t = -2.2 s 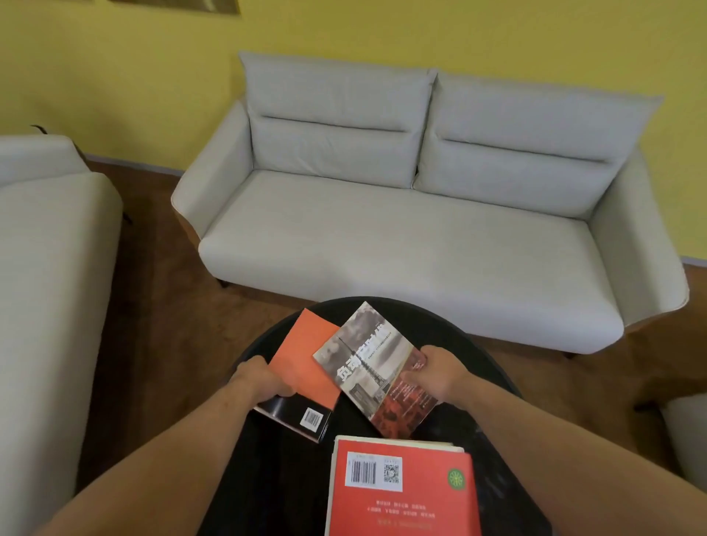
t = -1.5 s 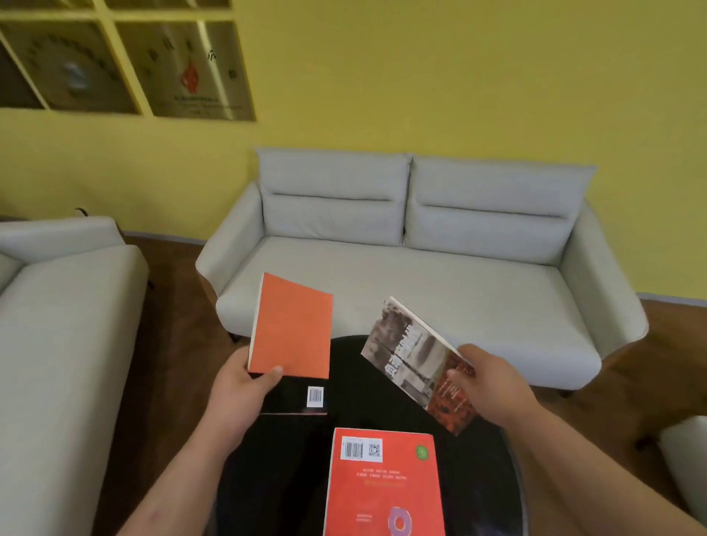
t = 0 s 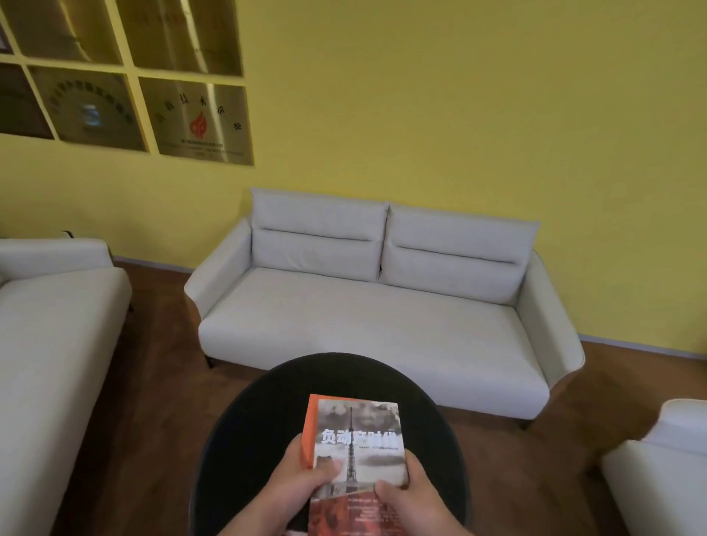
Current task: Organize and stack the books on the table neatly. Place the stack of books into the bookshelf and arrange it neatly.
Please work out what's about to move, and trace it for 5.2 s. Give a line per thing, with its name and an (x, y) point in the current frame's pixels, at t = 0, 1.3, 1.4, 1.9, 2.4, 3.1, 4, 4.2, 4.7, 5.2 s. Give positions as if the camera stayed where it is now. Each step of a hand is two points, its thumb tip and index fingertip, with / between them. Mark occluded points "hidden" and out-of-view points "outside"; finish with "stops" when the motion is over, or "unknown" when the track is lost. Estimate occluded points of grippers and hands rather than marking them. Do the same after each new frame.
grey and red book with tower cover: (357, 470) (354, 489) (361, 490) (383, 487) (388, 491) (387, 488) outside hidden hidden hidden
orange and black book: (309, 440) (308, 459) (314, 461) (332, 459) (337, 465) (337, 488) hidden hidden hidden hidden
stack of books with red top cover: (333, 459) (333, 459) (333, 459) (315, 463) (319, 475) (324, 526) hidden hidden hidden hidden
left hand: (347, 470)/(331, 442) (332, 485)/(326, 458) (340, 490)/(332, 455) (359, 462)/(344, 455) (364, 465)/(357, 490) (347, 463)/(354, 486) outside unknown
right hand: (373, 492)/(379, 458) (364, 468)/(359, 482) (383, 468)/(366, 483) (397, 466)/(380, 477) (411, 463)/(388, 481) (403, 463)/(390, 484) outside outside unknown

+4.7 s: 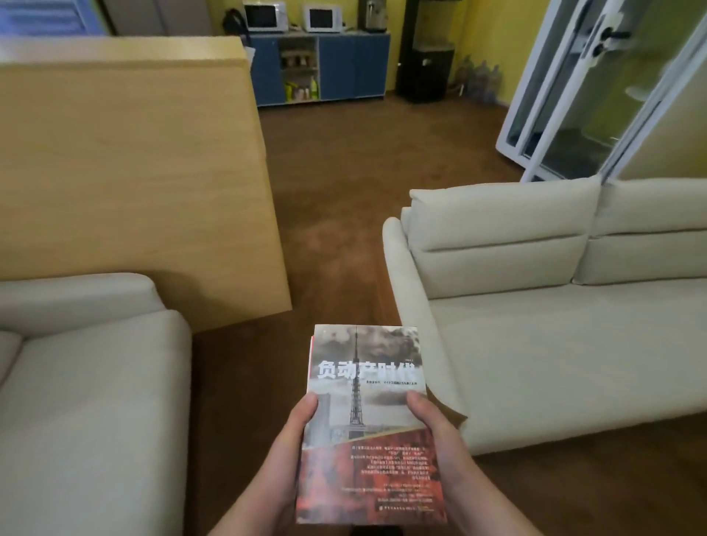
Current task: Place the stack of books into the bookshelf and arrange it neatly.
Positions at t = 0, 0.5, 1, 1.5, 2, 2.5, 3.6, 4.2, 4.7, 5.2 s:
grey and red book with tower cover: (369, 421) (338, 254) (318, 182) (353, 141) (352, 110) (314, 89) (224, 100) (195, 101) (189, 115) (182, 131)
left hand: (319, 392)/(360, 412) (304, 233)/(336, 235) (295, 165)/(311, 183) (338, 128)/(346, 142) (339, 100)/(349, 110) (300, 81)/(311, 83) (217, 99)/(221, 108) (200, 102)/(200, 105) unknown
right hand: (394, 399)/(375, 402) (357, 240)/(344, 256) (331, 171)/(324, 186) (361, 130)/(360, 149) (360, 104)/(356, 117) (320, 82)/(320, 98) (215, 90)/(216, 104) (180, 95)/(185, 107) unknown

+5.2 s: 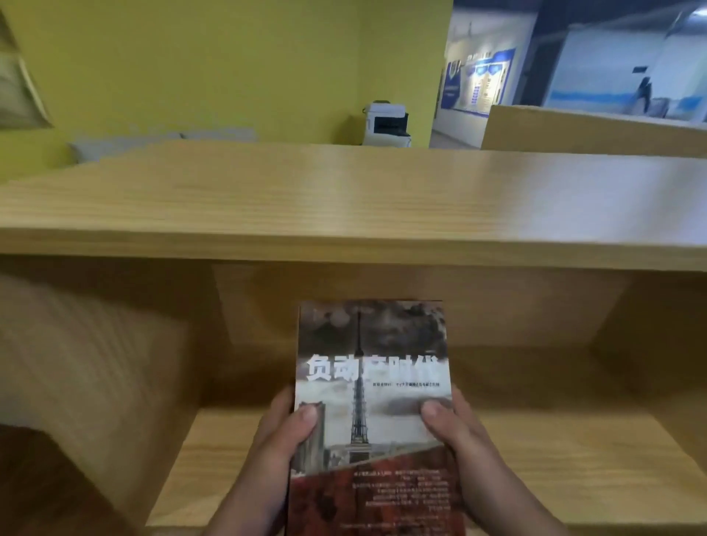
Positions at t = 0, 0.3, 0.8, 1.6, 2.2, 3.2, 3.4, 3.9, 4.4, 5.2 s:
grey and red book with tower cover: (374, 422) (365, 415) (373, 435) (336, 399) (310, 375) (274, 361) (273, 357) (271, 358) (273, 359) (265, 391)
orange and black book: hidden hidden hidden (307, 403) (292, 381) (257, 365) (257, 363) (255, 366) (257, 367) (249, 393)
stack of books with red top cover: hidden (351, 299) (349, 324) (267, 390) (254, 375) (219, 362) (218, 359) (218, 362) (218, 361) (215, 370)
left hand: (315, 414)/(315, 407) (335, 427)/(319, 368) (369, 468)/(313, 382) (322, 427)/(225, 368) (269, 405)/(214, 353) (240, 391)/(217, 352) (236, 388)/(216, 352) (240, 393)/(231, 351) (235, 389)/(222, 359) (246, 421)/(235, 388)
right hand: (414, 411)/(404, 382) (387, 426)/(376, 377) (391, 408)/(382, 379) (316, 464)/(322, 372) (291, 424)/(297, 356) (249, 425)/(279, 328) (250, 417)/(277, 329) (258, 403)/(271, 338) (257, 412)/(278, 330) (293, 408)/(299, 374)

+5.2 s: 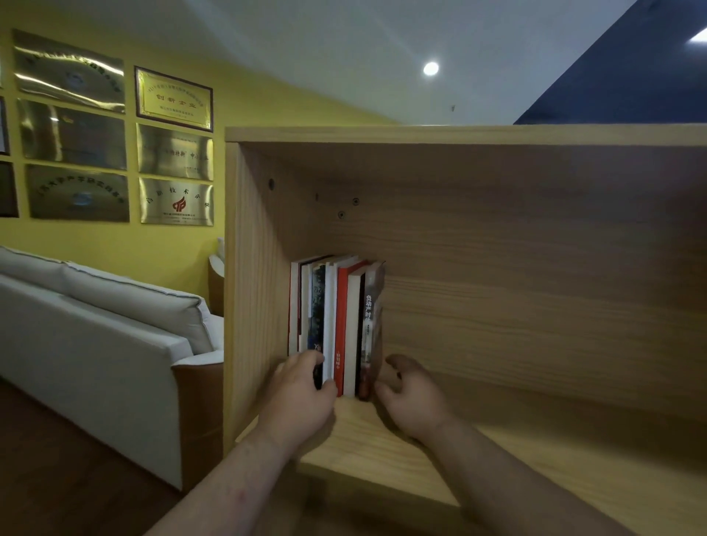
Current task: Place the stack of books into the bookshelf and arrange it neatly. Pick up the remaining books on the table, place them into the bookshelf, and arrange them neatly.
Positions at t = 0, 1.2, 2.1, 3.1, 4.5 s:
stack of books with red top cover: (317, 327) hidden (310, 366) hidden hidden
left hand: (334, 375)/(328, 347) outside unknown
right hand: (374, 381)/(381, 359) outside outside (132, 436)/(129, 447) (317, 334)/(320, 343)

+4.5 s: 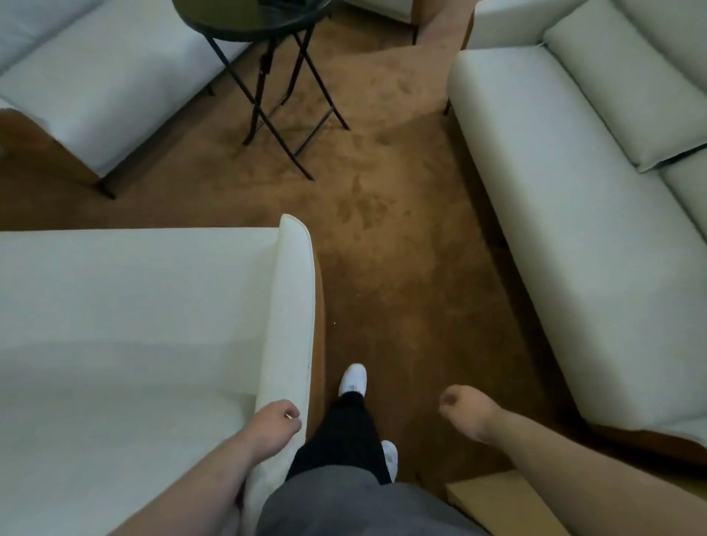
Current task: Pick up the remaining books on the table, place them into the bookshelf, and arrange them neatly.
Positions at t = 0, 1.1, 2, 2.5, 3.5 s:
left hand: (294, 423)/(298, 424) (330, 119)/(334, 123) (295, 16)/(297, 19) outside outside
right hand: (442, 408)/(440, 399) (455, 112)/(453, 120) outside outside outside

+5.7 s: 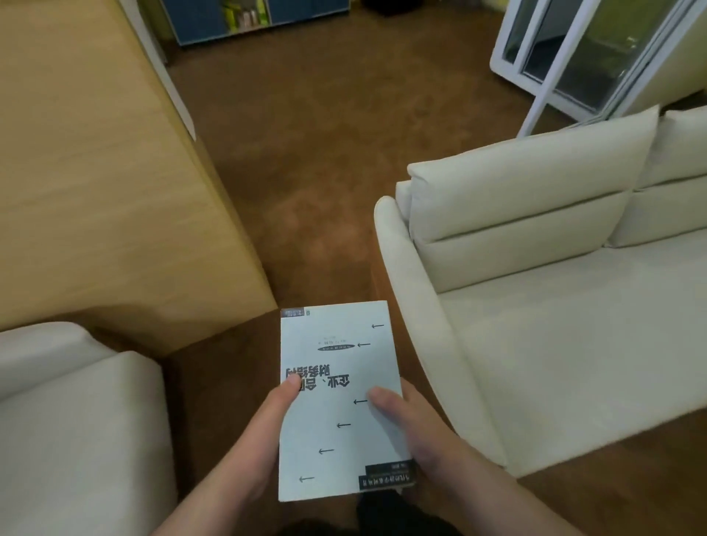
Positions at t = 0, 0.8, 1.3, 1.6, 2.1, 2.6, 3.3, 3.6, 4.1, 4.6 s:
stack of books with pale blue top cover: (342, 398) (298, 143) (328, 90) (313, 64) (259, 27) (196, 35) (126, 54) (102, 62) (58, 82) (59, 102)
left hand: (294, 371)/(310, 377) (281, 128)/(293, 138) (310, 74)/(323, 91) (298, 50)/(307, 65) (244, 19)/(254, 28) (181, 37)/(189, 54) (124, 47)/(126, 66) (102, 50)/(108, 75) (61, 70)/(85, 108) (71, 92)/(80, 107)
right hand: (367, 391)/(364, 379) (312, 134)/(316, 152) (341, 87)/(341, 92) (324, 64)/(323, 66) (265, 18)/(268, 32) (194, 17)/(196, 29) (118, 40)/(122, 63) (88, 47)/(96, 77) (32, 68)/(38, 87) (40, 94)/(46, 118)

